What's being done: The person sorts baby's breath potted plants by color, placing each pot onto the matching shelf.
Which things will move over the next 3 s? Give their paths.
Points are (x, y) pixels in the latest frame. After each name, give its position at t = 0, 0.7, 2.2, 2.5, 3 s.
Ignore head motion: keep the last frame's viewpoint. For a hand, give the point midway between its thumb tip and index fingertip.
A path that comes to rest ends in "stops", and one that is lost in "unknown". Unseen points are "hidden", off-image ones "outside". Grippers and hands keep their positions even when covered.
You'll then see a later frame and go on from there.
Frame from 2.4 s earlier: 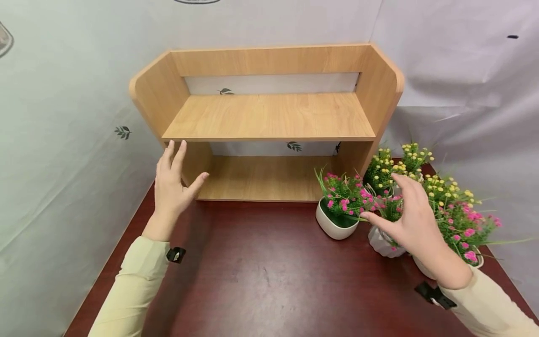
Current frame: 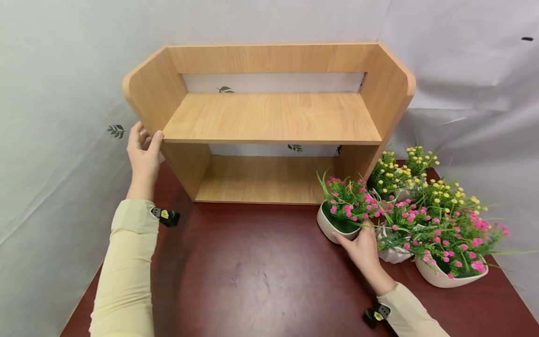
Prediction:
pink baby's breath in smooth cream oval pot: (341, 214) (341, 216) (323, 188) (313, 171) (274, 142)
right hand: (346, 227) (346, 228) (333, 196) (319, 178) (282, 149)

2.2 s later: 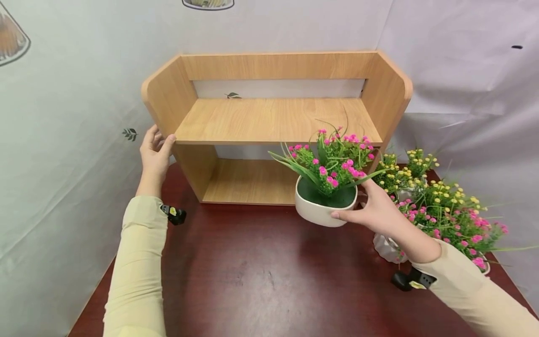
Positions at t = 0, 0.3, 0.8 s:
pink baby's breath in smooth cream oval pot: (326, 186) (317, 169) (280, 142)
right hand: (335, 193) (322, 177) (287, 149)

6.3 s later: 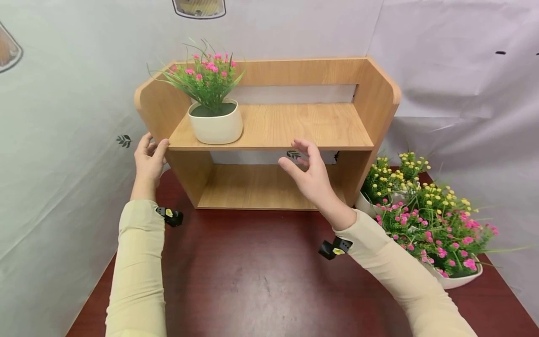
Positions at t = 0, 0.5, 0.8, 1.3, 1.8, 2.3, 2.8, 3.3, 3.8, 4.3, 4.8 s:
pink baby's breath in ribbed white round pot: (402, 229) (402, 229) (402, 229) (402, 229) (402, 229) (402, 229) (402, 229) (402, 229) (402, 229) (402, 229) (379, 221)
right hand: (285, 149) (295, 179) (301, 197) (317, 222) (336, 239) (357, 248) (373, 254) (389, 261) (401, 259) (396, 259) (391, 240)

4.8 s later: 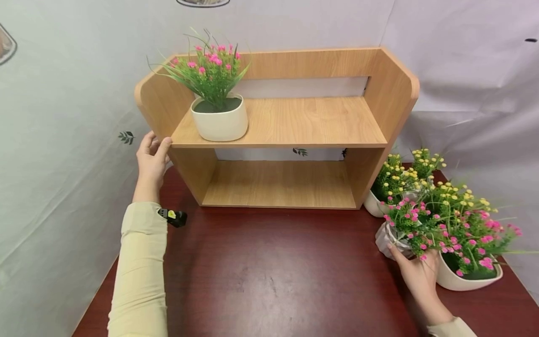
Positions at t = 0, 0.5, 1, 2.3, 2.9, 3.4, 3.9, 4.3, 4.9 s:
pink baby's breath in ribbed white round pot: (402, 232) (389, 227) (378, 235) (365, 244) (364, 238) (370, 221) (367, 201) (363, 185) (359, 162)
right hand: (403, 241) (388, 233) (376, 244) (364, 257) (366, 247) (374, 227) (375, 204) (371, 189) (365, 163)

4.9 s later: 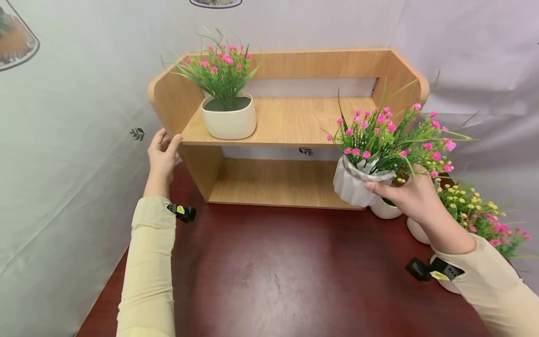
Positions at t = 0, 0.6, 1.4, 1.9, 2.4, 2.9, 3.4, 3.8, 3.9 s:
pink baby's breath in ribbed white round pot: (367, 162) (350, 136) (329, 118) (316, 114) (311, 107) (306, 103) (300, 100) (295, 99) (294, 98)
right hand: (373, 163) (356, 133) (331, 117) (317, 116) (310, 111) (305, 110) (299, 104) (294, 100) (294, 100)

